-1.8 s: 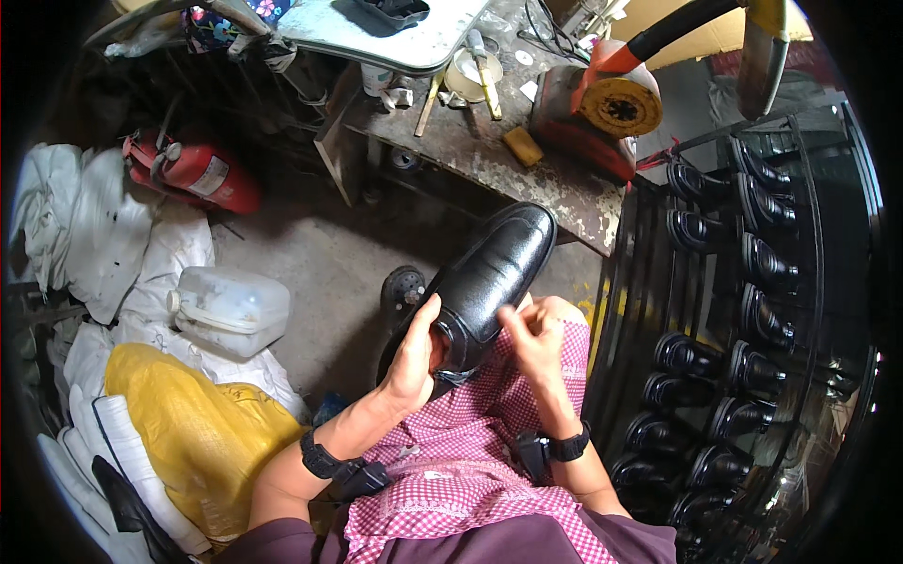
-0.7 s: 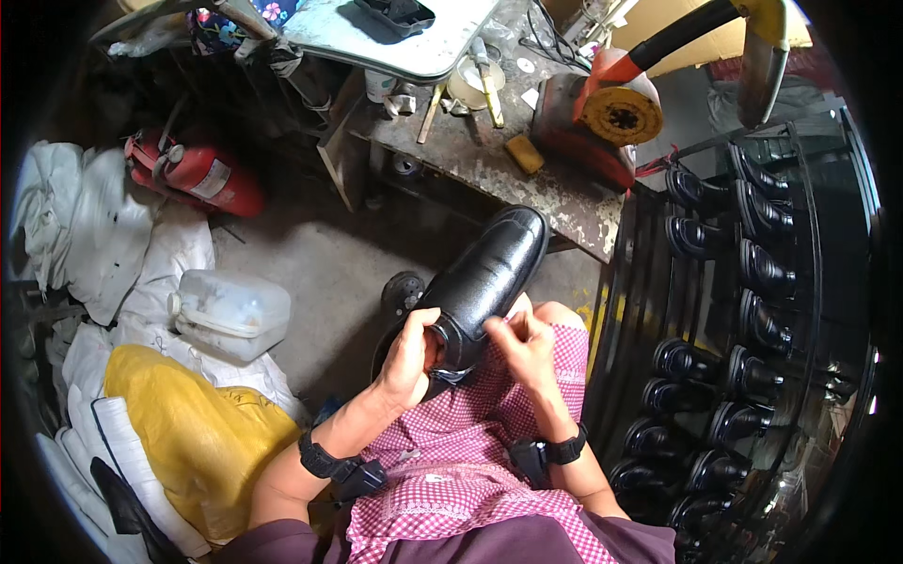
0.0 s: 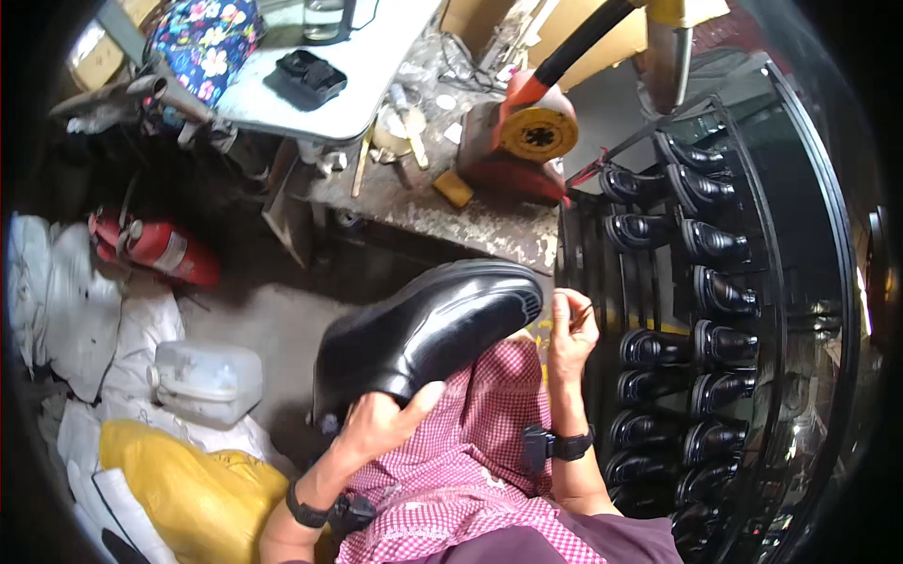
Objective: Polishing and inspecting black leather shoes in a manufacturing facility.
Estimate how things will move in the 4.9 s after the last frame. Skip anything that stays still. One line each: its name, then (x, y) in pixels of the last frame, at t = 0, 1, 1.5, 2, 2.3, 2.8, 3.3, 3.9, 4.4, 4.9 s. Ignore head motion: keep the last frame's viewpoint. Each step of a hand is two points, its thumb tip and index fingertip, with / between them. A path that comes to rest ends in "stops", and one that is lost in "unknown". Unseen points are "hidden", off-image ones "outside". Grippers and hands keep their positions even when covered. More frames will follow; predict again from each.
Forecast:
black leather ankle boot: (420, 338) (516, 328) (634, 327) (655, 301) (646, 306) stops
black leather ankle boot: (655, 348) (655, 348) (655, 348) (655, 348) (655, 348) (655, 348) (655, 348) (658, 336) (646, 381) (573, 355)
small thread snips: (580, 319) (612, 374) (620, 390) (594, 366) (580, 353) hidden hidden hidden hidden (623, 425)
left hand: (438, 386)/(423, 362) (514, 376)/(511, 356) (443, 364)/(448, 364) (447, 360)/(451, 362) (451, 359)/(451, 361) (435, 360)/(433, 368) (435, 358)/(438, 365) (439, 357)/(441, 361) (437, 356)/(441, 361) (419, 302)/(436, 298)
right hand: (555, 299)/(561, 294) (579, 387)/(579, 346) (622, 369)/(610, 375) (651, 328)/(629, 322) (570, 343)/(562, 343) (589, 358)/(584, 360) (646, 357)/(623, 364) (646, 355)/(626, 365) (621, 438)/(604, 449) (595, 431)/(597, 413)

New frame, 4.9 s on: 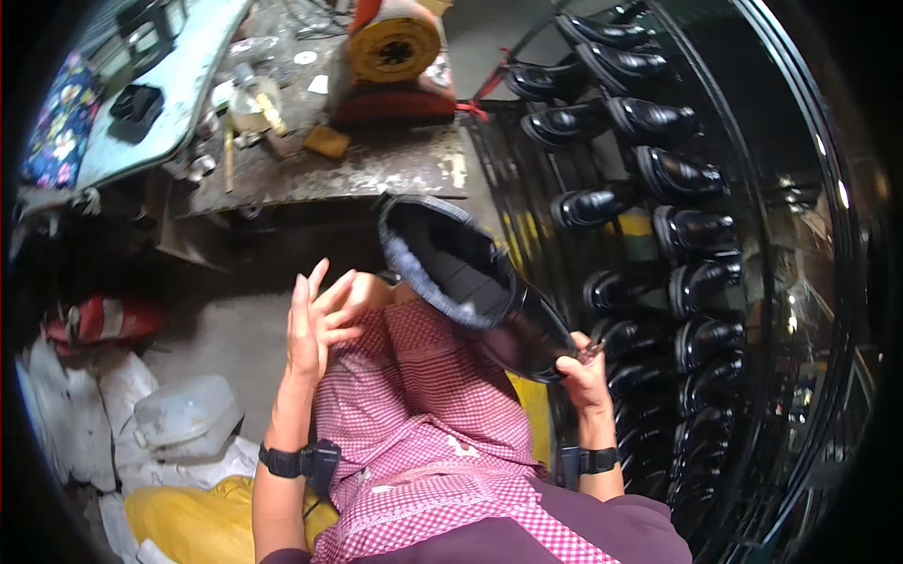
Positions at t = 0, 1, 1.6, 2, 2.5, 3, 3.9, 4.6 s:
black leather ankle boot: (480, 293) (382, 339) (428, 257) (445, 274) (448, 266) (454, 272) (590, 285) (613, 247)
small thread snips: (591, 348) (596, 268) (523, 238) (513, 245) (525, 262) (561, 319) (594, 378) (606, 300)
left hand: (302, 279)/(332, 265) (307, 271)/(366, 264) (398, 287)/(405, 247) (421, 303)/(418, 255) (407, 270)/(415, 246) (367, 242)/(397, 240) (471, 287)/(479, 278) (470, 303)/(478, 293)
right hand: (558, 362)/(558, 339) (564, 289)/(562, 246) (503, 246)/(503, 231) (500, 266)/(503, 259) (511, 267)/(514, 258) (572, 266)/(569, 246) (586, 360)/(569, 362) (605, 269)/(589, 285)

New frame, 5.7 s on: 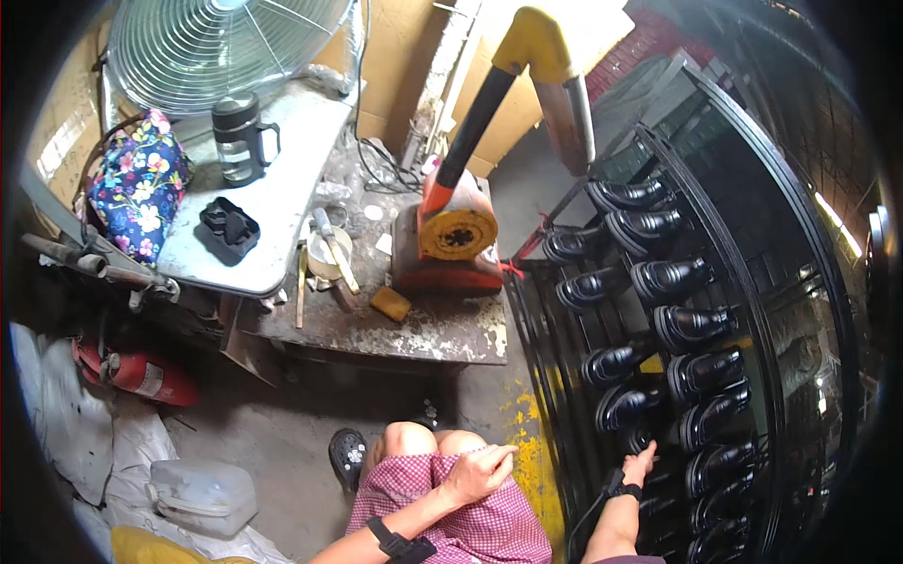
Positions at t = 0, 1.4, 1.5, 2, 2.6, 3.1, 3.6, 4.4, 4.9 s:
black leather ankle boot: (645, 436) (495, 519) (444, 535) (355, 494) (332, 480) (370, 453) (367, 492) (401, 503) (465, 388)
small thread snips: hidden hidden hidden hidden (534, 431) (532, 428) (564, 432) (580, 450) (606, 437)
left hand: (508, 458)/(512, 449) (397, 407)/(410, 393) (344, 400)/(381, 380) (283, 408)/(322, 388) (348, 420)/(331, 405) (350, 428)/(358, 446) (278, 404)/(301, 400) (334, 442)/(347, 434) outside
right hand: (657, 439)/(640, 452) (575, 492)/(573, 482) (558, 474)/(550, 473) (523, 443)/(506, 474) (510, 435)/(501, 446) (498, 441)/(489, 429) (529, 452)/(526, 420) (552, 459)/(542, 434) (591, 443)/(574, 428)

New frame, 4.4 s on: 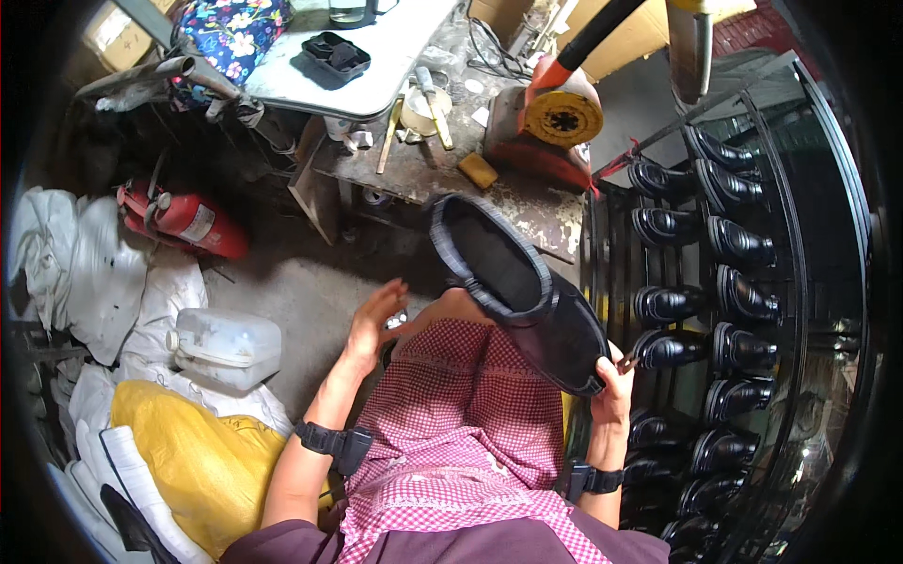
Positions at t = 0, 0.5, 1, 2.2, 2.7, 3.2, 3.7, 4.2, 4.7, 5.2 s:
black leather ankle boot: (519, 299) (568, 275) (553, 251) (618, 330) (566, 307) (564, 308) (568, 339) (636, 405) (663, 411) (673, 384)
small thread snips: (625, 362) (643, 365) (636, 331) hidden hidden hidden (620, 408) (601, 478) (618, 460) hidden
red-legged stool: hidden hidden hidden hidden (399, 437) (393, 419) hidden hidden hidden hidden
left hand: (382, 297)/(397, 293) (381, 452)/(390, 455) (367, 441)/(377, 434) (385, 444)/(391, 436) (424, 464)/(424, 462) (394, 449)/(389, 453) (368, 413)/(377, 413) (392, 254)/(398, 244) (472, 288)/(474, 281) (473, 284)/(474, 279)
right hand: (597, 362)/(593, 335) (630, 365)/(615, 346) (623, 331)/(611, 321) (637, 407)/(623, 398) (633, 360)/(622, 365) (630, 365)/(620, 375) (607, 402)/(602, 402) (600, 466)/(590, 463) (633, 438)/(618, 438) (651, 404)/(633, 401)

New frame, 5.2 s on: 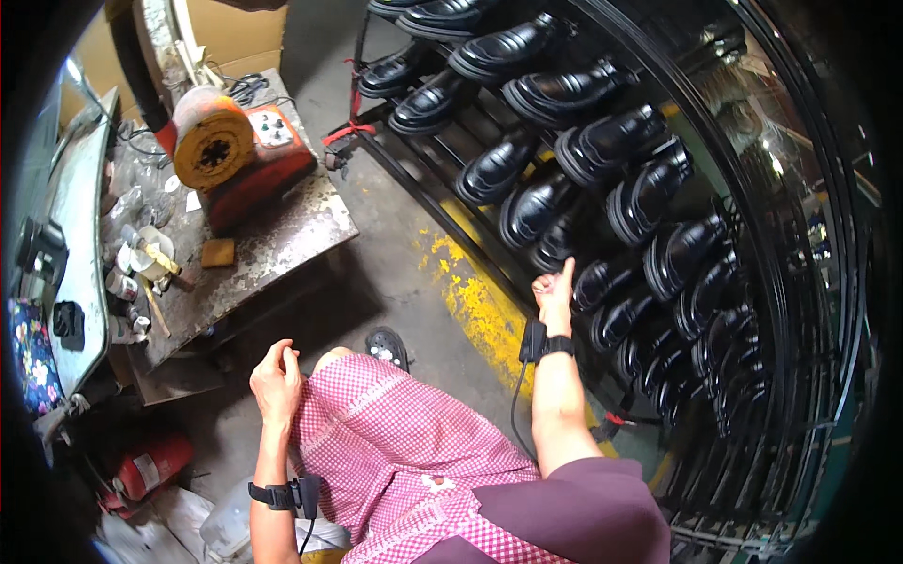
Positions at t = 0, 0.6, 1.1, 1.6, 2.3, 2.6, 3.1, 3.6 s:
black leather ankle boot: (601, 282) (602, 285) (535, 346) (345, 296) (328, 357) (336, 368) (348, 358) (363, 396)
small thread snips: hidden hidden hidden (471, 367) (400, 335) (395, 324) (428, 299) (450, 293)
left hand: (287, 350)/(287, 342) (283, 352)/(284, 344) (286, 353)/(287, 345) (392, 365)/(333, 326) (330, 422)/(333, 365) (349, 434)/(322, 372) (382, 417)/(324, 356) (379, 448)/(316, 398)
right hand: (570, 259)/(550, 272) (607, 297)/(597, 310) (556, 408)/(554, 413) (428, 382)/(434, 355) (365, 363)/(359, 332) (372, 365)/(381, 364) (403, 328)/(409, 346) (446, 282)/(422, 290)

